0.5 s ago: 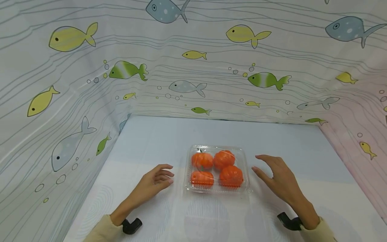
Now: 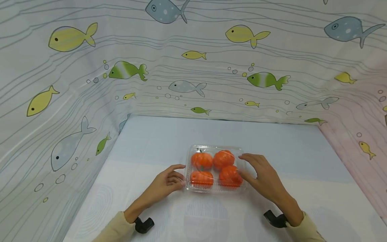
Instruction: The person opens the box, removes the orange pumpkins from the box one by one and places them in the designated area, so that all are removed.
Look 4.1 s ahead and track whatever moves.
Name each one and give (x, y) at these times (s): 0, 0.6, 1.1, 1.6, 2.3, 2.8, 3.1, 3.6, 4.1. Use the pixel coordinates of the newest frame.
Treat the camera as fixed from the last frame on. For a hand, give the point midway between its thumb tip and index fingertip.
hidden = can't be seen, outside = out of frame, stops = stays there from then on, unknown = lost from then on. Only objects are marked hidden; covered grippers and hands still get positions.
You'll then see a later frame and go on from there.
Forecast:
right hand: (236, 166) (218, 172) (204, 177) (193, 181) (196, 180) (198, 179) stops

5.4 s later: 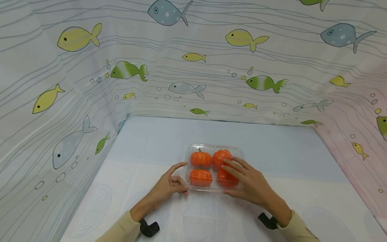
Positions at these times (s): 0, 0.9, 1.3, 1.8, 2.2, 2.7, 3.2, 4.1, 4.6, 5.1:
right hand: (220, 181) (228, 180) (227, 177) (228, 176) (228, 176) (232, 171) (237, 163) (247, 147) (247, 140) (249, 135)

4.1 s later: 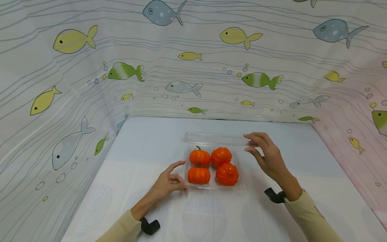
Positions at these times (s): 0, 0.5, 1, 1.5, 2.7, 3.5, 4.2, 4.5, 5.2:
clear plastic clamshell box: (214, 163) (214, 161) (214, 159) stops
right hand: (243, 144) (244, 137) (245, 132) (244, 125) (235, 130) (233, 137) (233, 140) (234, 144) (238, 161)

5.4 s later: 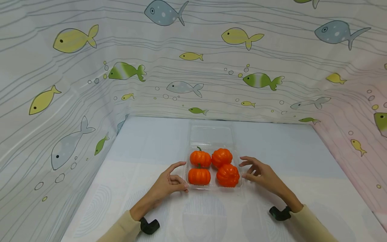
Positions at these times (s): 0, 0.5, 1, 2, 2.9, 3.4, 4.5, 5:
small orange pumpkin: (199, 176) (199, 176) (199, 176) (200, 176) (204, 177) (205, 175) (192, 163) (183, 160)
left hand: (183, 175) (183, 175) (183, 170) (197, 176) (203, 178) (204, 174) (188, 163) (180, 159)
right hand: (239, 168) (239, 176) stops

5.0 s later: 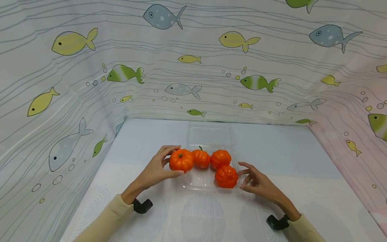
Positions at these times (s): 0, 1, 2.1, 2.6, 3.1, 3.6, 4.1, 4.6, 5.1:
small orange pumpkin: (181, 161) (167, 156) (148, 146) (143, 145) (137, 145) stops
left hand: (179, 160) (165, 155) (144, 146) (138, 145) (132, 144) (131, 144) (130, 139) (141, 135) (163, 138)

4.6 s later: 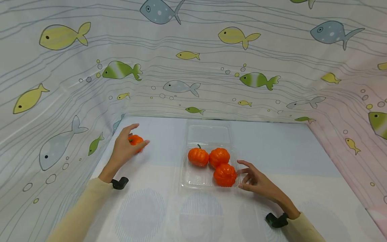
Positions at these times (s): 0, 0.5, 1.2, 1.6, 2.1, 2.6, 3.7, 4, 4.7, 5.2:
small orange pumpkin: (198, 157) (198, 157) (198, 157) (199, 158) (201, 163) (201, 166) (200, 165) (200, 163) (196, 157) (189, 154)
left hand: (138, 133) (161, 136) (189, 148) (194, 154) (196, 161) (201, 166) (200, 166) (199, 165) (195, 159) (188, 154)

